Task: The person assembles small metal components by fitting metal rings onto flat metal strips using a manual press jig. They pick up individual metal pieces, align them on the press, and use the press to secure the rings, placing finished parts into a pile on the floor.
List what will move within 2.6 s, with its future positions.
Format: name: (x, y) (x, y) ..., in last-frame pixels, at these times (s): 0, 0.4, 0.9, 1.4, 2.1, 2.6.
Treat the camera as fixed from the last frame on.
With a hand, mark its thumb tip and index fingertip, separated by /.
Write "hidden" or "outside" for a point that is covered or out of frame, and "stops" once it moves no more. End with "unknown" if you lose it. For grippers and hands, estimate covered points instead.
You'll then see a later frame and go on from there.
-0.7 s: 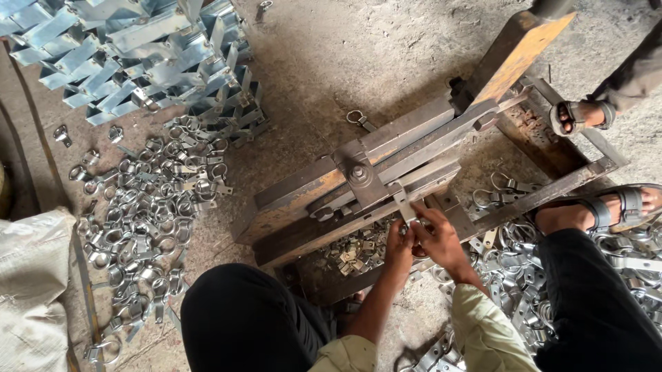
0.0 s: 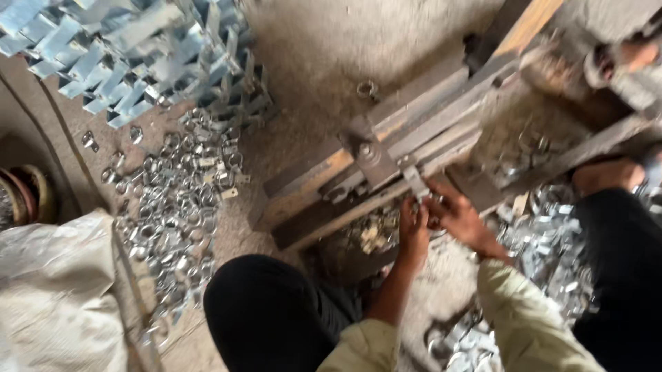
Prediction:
metal ring clamp with flat strip: (418, 187) (428, 196) (449, 186) (429, 185) (419, 196) (425, 210)
left hand: (421, 207)/(423, 197) (434, 210)/(435, 200) (450, 221)/(437, 198) (428, 208)/(423, 194) (411, 204)/(409, 197) (424, 220)/(419, 216)
right hand: (429, 202)/(427, 179) (436, 210)/(432, 185) (441, 202)/(454, 178) (421, 197)/(436, 178) (438, 205)/(433, 177) (461, 263)/(476, 239)

